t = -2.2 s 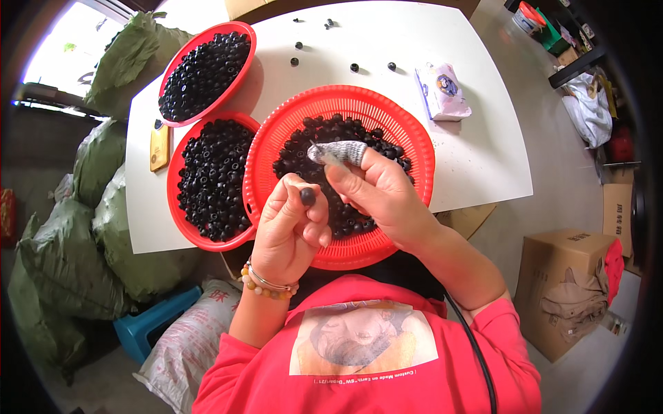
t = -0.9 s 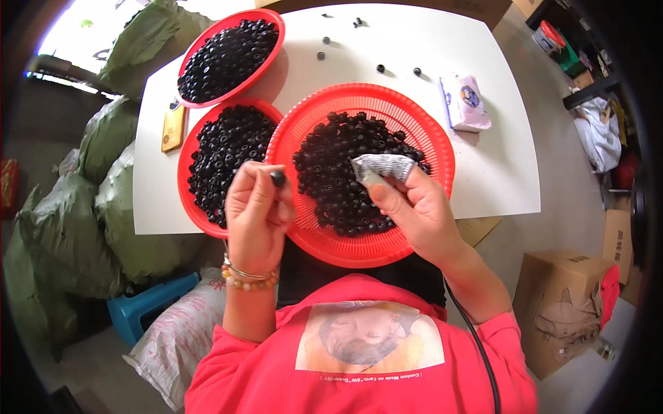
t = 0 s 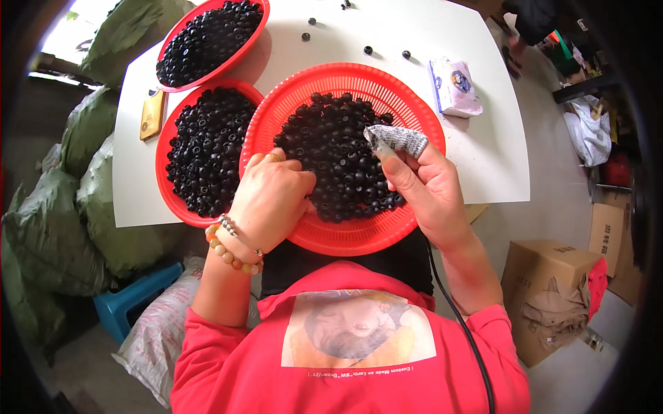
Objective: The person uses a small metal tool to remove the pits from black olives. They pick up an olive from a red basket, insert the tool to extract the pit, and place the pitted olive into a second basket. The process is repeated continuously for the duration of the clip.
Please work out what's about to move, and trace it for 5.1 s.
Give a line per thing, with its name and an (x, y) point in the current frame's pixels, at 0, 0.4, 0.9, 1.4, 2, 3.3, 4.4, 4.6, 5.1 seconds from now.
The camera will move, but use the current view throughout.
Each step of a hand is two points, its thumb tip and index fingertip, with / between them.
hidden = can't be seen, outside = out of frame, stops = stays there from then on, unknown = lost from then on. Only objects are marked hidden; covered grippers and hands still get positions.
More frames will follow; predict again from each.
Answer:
small metal blade tool: (382, 149) (378, 147) (377, 150) (363, 165) (353, 177) (341, 181) (345, 181) (340, 183) (339, 178)
left hand: (312, 203)/(301, 192) (297, 199)/(302, 195) (334, 198)/(318, 193) (354, 195)/(348, 180) (308, 181)/(306, 164) (312, 168)/(314, 155) (298, 161)/(311, 146) (300, 164)/(311, 148) (304, 166)/(312, 150)
right hand: (389, 164)/(378, 141) (386, 162)/(373, 137) (392, 166)/(367, 140) (363, 180)/(349, 147) (364, 192)/(343, 160) (345, 193)/(339, 164) (354, 193)/(341, 163) (346, 198)/(339, 164) (344, 191)/(334, 162)

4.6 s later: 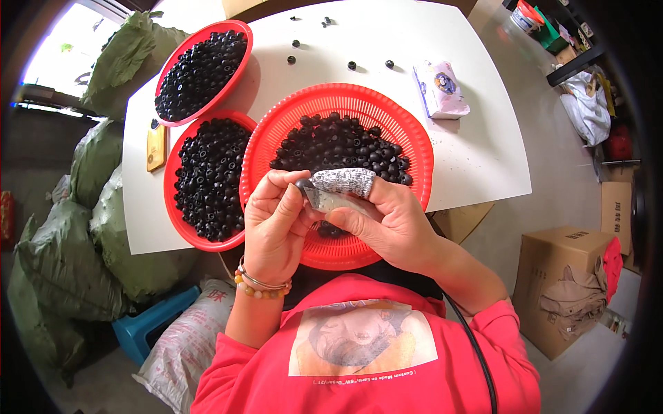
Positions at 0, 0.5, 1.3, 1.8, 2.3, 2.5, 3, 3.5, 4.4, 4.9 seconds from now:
small metal blade tool: (329, 201) (328, 196) (337, 160) (313, 201) (316, 208) (318, 208) (319, 205) (320, 205) (314, 185) (320, 203)
black olive: (301, 187) (304, 188) (309, 198) (284, 193) (286, 197) (289, 197) (290, 193) stops
left hand: (291, 187)/(300, 171) (295, 189)/(301, 173) (290, 187)/(303, 187) (263, 182)/(278, 183) (270, 185)/(280, 187) (270, 185)/(283, 189) (270, 181)/(282, 184) (276, 185)/(284, 191) (271, 181)/(286, 176) (274, 183)/(284, 181)
right hand: (336, 215)/(327, 184) (333, 208)/(323, 182) (333, 172)/(328, 150) (322, 214)/(305, 186) (326, 220)/(309, 191) (325, 219)/(310, 192) (328, 217)/(309, 193) (328, 217)/(310, 191) (328, 190)/(303, 177) (330, 213)/(306, 182)

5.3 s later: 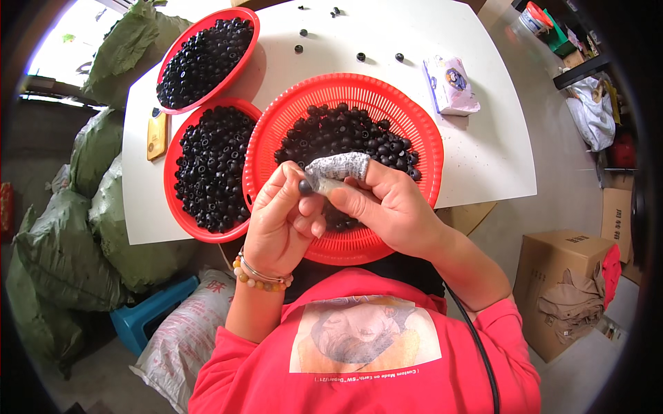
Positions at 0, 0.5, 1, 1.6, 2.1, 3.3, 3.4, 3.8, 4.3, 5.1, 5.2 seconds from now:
small metal blade tool: (329, 186) (330, 149) (375, 143) (386, 151) (375, 158) (351, 168) (351, 175) (338, 214) (333, 216) stops
black olive: hidden hidden hidden hidden hidden (313, 186) (306, 185) (303, 197) (304, 200) (292, 196) (292, 197)
left hand: (287, 173)/(298, 178) (282, 175)/(299, 172) (169, 181)/(171, 177) (307, 188)/(313, 186) (330, 190)/(340, 183) (313, 193)/(326, 169) (304, 194)/(320, 169) (297, 201)/(306, 175) (298, 204)/(299, 193) (273, 194)/(284, 185) (271, 194)/(282, 188)
right hand: (339, 193)/(320, 173) (328, 159)/(318, 147) (379, 156)/(364, 140) (385, 164)/(374, 147) (373, 171)/(363, 144) (355, 179)/(348, 163) (360, 182)/(347, 170) (344, 228)/(329, 193) (341, 228)/(324, 197) (335, 229)/(315, 199) (337, 232)/(316, 198)

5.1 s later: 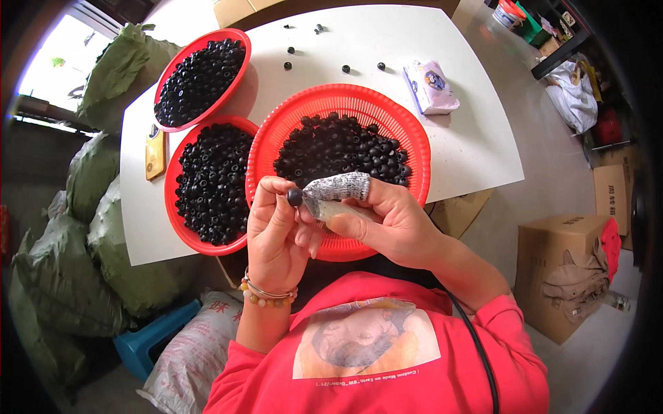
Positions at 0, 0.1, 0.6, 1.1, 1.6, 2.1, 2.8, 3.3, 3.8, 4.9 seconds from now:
small metal blade tool: (331, 210) (331, 210) (330, 212) (332, 211) (334, 209) (319, 180) (329, 208) (330, 211) (327, 190) (326, 197)
left hand: (277, 196)/(287, 187) (275, 196)/(286, 190) (282, 199)/(291, 195) (279, 191)/(290, 191) (284, 193)/(293, 194) (294, 193)/(303, 192) (282, 187)/(295, 185) (280, 188)/(290, 194) (279, 186)/(292, 193) (275, 181)/(287, 186)
right hand: (339, 221)/(318, 196) (341, 223)/(318, 194) (341, 222)/(319, 199) (345, 223)/(320, 196) (342, 215)/(319, 198) (317, 189)/(306, 169) (338, 216)/(321, 194) (334, 216)/(317, 200) (339, 194)/(321, 185) (337, 208)/(315, 184)

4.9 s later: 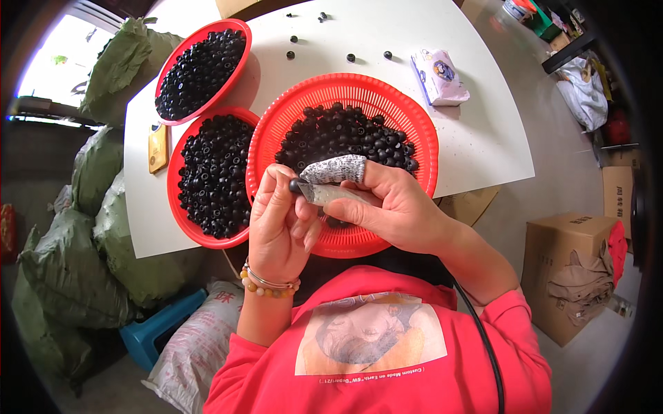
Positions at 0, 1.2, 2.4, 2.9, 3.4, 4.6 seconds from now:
small metal blade tool: (326, 194) (323, 155) (377, 150) (362, 167) (356, 168) (340, 204)
black olive: hidden hidden hidden (323, 186) (313, 185) (306, 193)
left hand: (275, 176)/(288, 180) (287, 186)/(297, 182) (295, 179)/(302, 168) (316, 187)/(323, 177) (310, 187)/(315, 171) (300, 197)/(300, 186)
right hand: (337, 205)/(315, 179) (324, 166)/(313, 159) (377, 157)/(363, 138) (358, 180)/(348, 151) (347, 181)/(340, 158) (345, 216)/(327, 187)

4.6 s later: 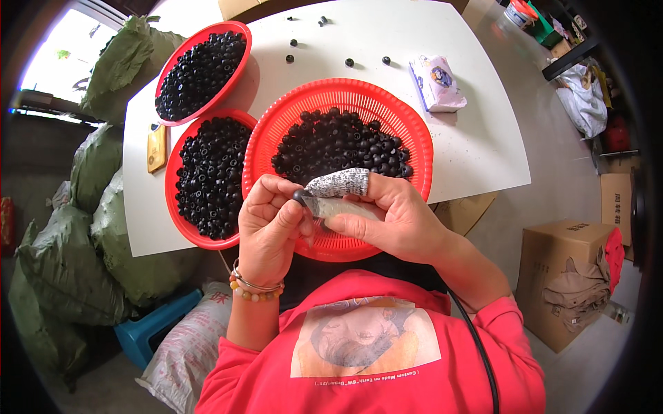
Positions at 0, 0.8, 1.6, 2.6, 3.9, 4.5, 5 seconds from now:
small metal blade tool: (334, 208) (332, 203) (329, 186) (328, 207) (327, 209) (329, 212) (324, 196)
left hand: (294, 200)/(294, 190) (296, 197)/(293, 190) (277, 190)/(287, 192) (279, 191)/(285, 188) (276, 186)/(287, 186) stops
right hand: (338, 220)/(321, 192) (337, 213)/(317, 195) (339, 195)/(319, 181) (334, 215)/(315, 190) (336, 218)/(316, 192) (336, 220)/(316, 196) (339, 203)/(315, 187)

